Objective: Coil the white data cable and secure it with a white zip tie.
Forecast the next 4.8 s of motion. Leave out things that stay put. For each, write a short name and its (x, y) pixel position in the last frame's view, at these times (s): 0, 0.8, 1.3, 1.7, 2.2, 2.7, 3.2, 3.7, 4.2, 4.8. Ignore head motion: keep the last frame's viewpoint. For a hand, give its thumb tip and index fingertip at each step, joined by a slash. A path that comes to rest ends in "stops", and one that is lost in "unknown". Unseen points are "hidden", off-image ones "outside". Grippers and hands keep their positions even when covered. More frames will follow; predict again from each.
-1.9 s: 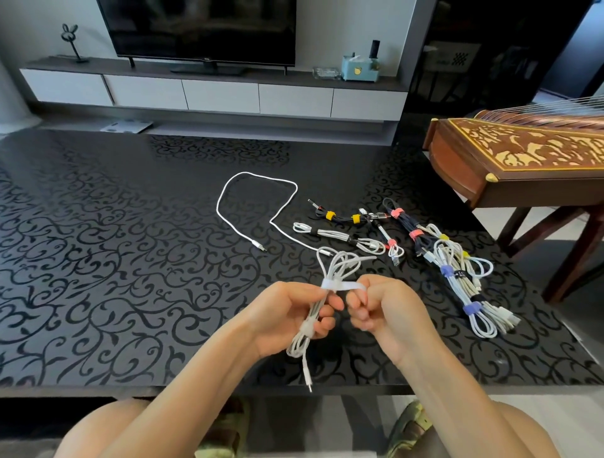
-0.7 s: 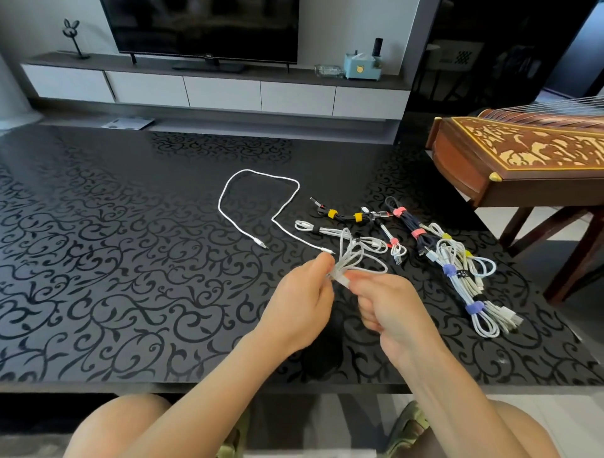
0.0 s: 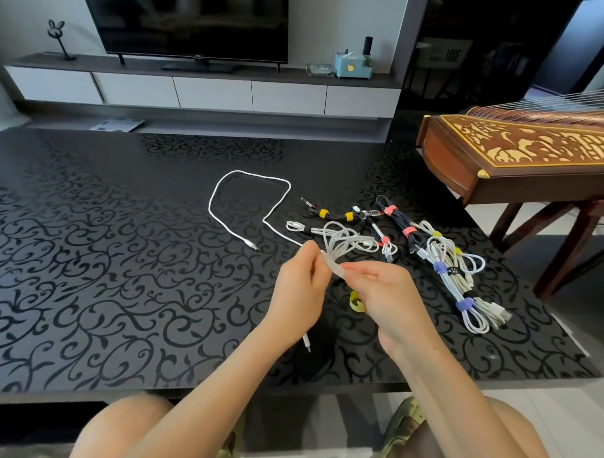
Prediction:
coiled white data cable: (336, 249) (323, 275) (313, 256) (352, 335) (311, 323) (301, 284) (336, 276) (351, 364) (266, 370) (287, 327)
white velcro tie: (334, 267) (332, 266) (326, 266) (339, 330) (313, 316) (306, 279) (324, 297) (332, 352) (311, 328) (312, 326)
left hand: (322, 255)/(317, 276) (324, 266)/(336, 279) (312, 260)/(315, 278) (330, 326)/(321, 350) (311, 318)/(309, 338) (302, 272)/(305, 290) (317, 281)/(317, 306) (332, 356)/(323, 365) (304, 329)/(312, 344) (301, 296)/(315, 335)
right hand: (342, 270)/(332, 265) (347, 270)/(332, 268) (348, 276)/(339, 290) (341, 306)/(332, 293) (325, 298)/(325, 298) (337, 290)/(329, 302) (322, 303)/(315, 305) (315, 335)/(312, 318) (325, 322)/(305, 310) (319, 303)/(306, 287)

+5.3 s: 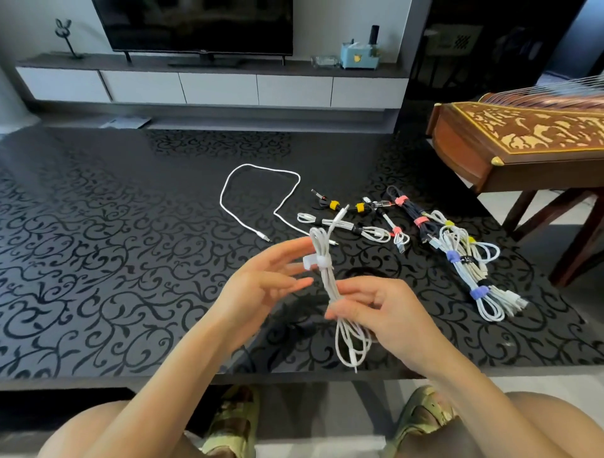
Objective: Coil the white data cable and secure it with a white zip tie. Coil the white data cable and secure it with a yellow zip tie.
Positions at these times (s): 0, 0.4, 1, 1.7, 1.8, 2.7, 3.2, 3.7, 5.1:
coiled white data cable: (331, 288) (328, 290) (334, 281) (331, 271) (336, 270) (428, 266) stops
white velcro tie: (331, 309) (333, 306) hidden hidden hidden (439, 279) stops
white data cable: (267, 169) (267, 169) (267, 169) (267, 169) (267, 169) (267, 169) (250, 177) (258, 215) (248, 261)
left hand: (301, 284)/(318, 246) (316, 256)/(333, 261) (330, 254)/(331, 261) (318, 245)/(316, 266) (324, 247)/(327, 262) (259, 231)/(266, 228) (235, 226)/(251, 244) (249, 234)/(274, 243) (276, 248)/(267, 290)
right hand: (330, 307)/(322, 292) (326, 303)/(310, 296) (335, 289)/(324, 280) (353, 303)/(348, 258) (362, 307)/(352, 262) (333, 227)/(343, 235) (257, 286)/(263, 295) (271, 261)/(257, 265) (261, 251)/(250, 251)

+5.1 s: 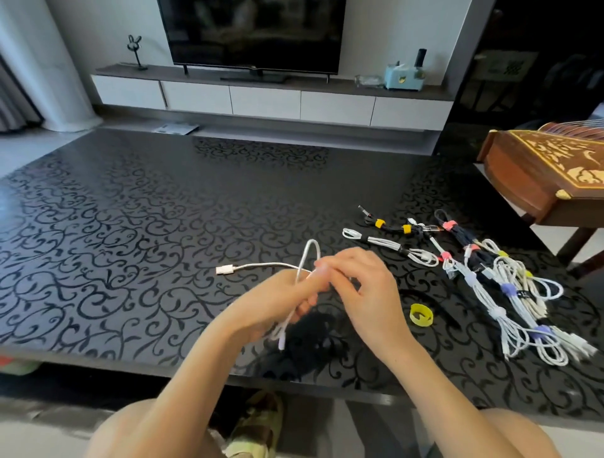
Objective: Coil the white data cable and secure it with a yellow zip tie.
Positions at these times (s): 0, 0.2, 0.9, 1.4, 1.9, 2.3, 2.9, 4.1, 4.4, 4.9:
white data cable: (300, 271) (309, 286) (284, 244) (215, 240) (247, 234) (323, 312) (343, 317) (357, 283) (343, 284) (333, 275)
yellow velcro tie: (421, 314) (421, 314) (421, 314) (421, 314) (421, 314) (421, 314) hidden (394, 294) (380, 292) (372, 293)
left hand: (340, 263)/(323, 303) (345, 315)/(344, 297) (288, 211)/(301, 233) (207, 189)/(217, 218) (272, 217)/(266, 247) (351, 331)/(340, 338) (372, 309)/(370, 346) (397, 285)/(376, 298) (367, 283)/(355, 288) (354, 277)/(345, 287)
right hand: (322, 263)/(311, 262) (327, 267)/(335, 259) (336, 263)/(326, 243) (312, 303)/(304, 306) (320, 304)/(306, 304) (330, 302)/(344, 280) (354, 303)/(357, 308) (400, 303)/(393, 301) (387, 302)/(383, 310) (387, 308)/(369, 301)

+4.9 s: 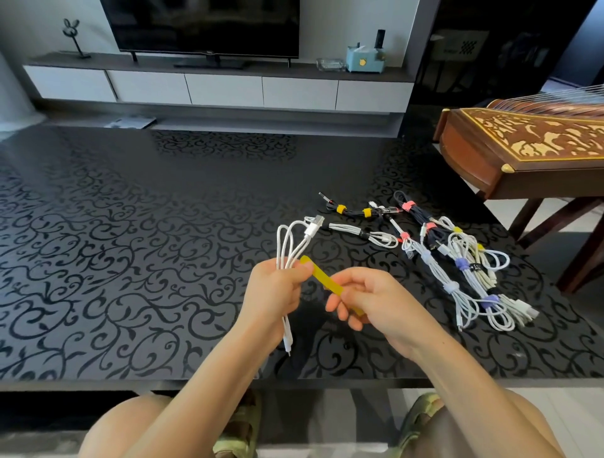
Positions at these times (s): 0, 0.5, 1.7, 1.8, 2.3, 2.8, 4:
white data cable: (286, 266) (306, 274) (335, 290) (335, 291) (332, 298) (350, 299) (321, 291)
yellow velcro tie: (327, 281) (348, 264) (348, 283) (348, 283) (341, 287) (349, 279) (347, 282)
left hand: (309, 266)/(298, 278) (301, 247)/(320, 279) (331, 272)/(315, 297) (330, 270)/(317, 296) (335, 276)/(324, 295) (334, 286)/(325, 305) (339, 280)/(340, 292)
right hand: (344, 294)/(325, 290) (353, 268)/(356, 284) (356, 256)/(339, 254) (355, 258)/(340, 254) (342, 267)/(335, 264) (369, 242)/(359, 258) (358, 270)/(346, 282)

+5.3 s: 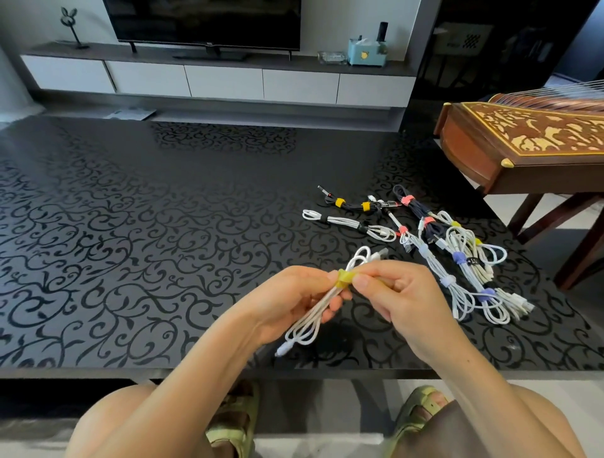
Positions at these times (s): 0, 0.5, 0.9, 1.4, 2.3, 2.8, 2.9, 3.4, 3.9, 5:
white data cable: (327, 298) (323, 298) (322, 277) (363, 346) (310, 282) (334, 326) (334, 334) (334, 313) (291, 329) (324, 263)
yellow velcro tie: (344, 278) (349, 274) (338, 278) (349, 321) (330, 277) (345, 318) (344, 324) (343, 314) (330, 314) (329, 286)
left hand: (343, 279)/(348, 298) (340, 275)/(341, 288) (324, 267)/(328, 288) (346, 340)/(335, 363) (326, 264)/(311, 280) (350, 328)/(333, 334) (348, 337)/(328, 340) (334, 312)/(328, 329) (328, 306)/(319, 317) (329, 238)/(347, 244)
right hand: (351, 271)/(338, 281) (362, 277)/(346, 277) (361, 298)/(347, 295) (342, 283)/(340, 278) (355, 288)/(342, 295) (356, 260)/(336, 308) (335, 309)/(338, 322) (341, 299)/(345, 312) (329, 314)/(333, 307) (327, 278)/(320, 295)

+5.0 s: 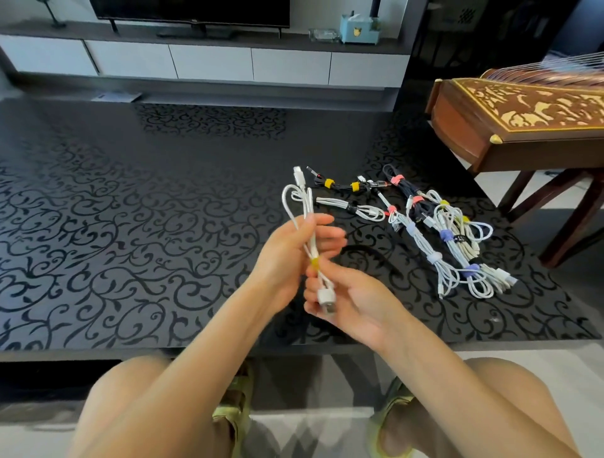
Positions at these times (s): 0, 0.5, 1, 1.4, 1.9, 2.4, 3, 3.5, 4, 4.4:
white data cable: (310, 241) (280, 254) (292, 262) (311, 235) (345, 247) (332, 260) (331, 293) (328, 293) (329, 310) (349, 299)
yellow velcro tie: (315, 263) (279, 272) hidden hidden hidden hidden hidden hidden hidden hidden
black velcro tie: (372, 252) (340, 239) (341, 245) (313, 263) (335, 254) (321, 247) (327, 275) (323, 277) (335, 274) (347, 273)
left hand: (315, 216)/(333, 222) (284, 210)/(296, 234) (300, 238)/(300, 255) (291, 223)/(305, 214) (328, 264)/(342, 237) (323, 236)/(321, 236) (326, 264)/(327, 277) (329, 260)/(319, 282) (327, 268)/(312, 288) (344, 281)/(340, 268)
right hand: (313, 256)/(305, 273) (350, 243)/(354, 252) (343, 242)/(344, 245) (317, 270)/(330, 270) (333, 251)/(335, 257) (330, 261)/(331, 257) (340, 256)/(337, 273) (339, 258)/(322, 250) (348, 245)/(341, 256) (371, 224)/(367, 236)

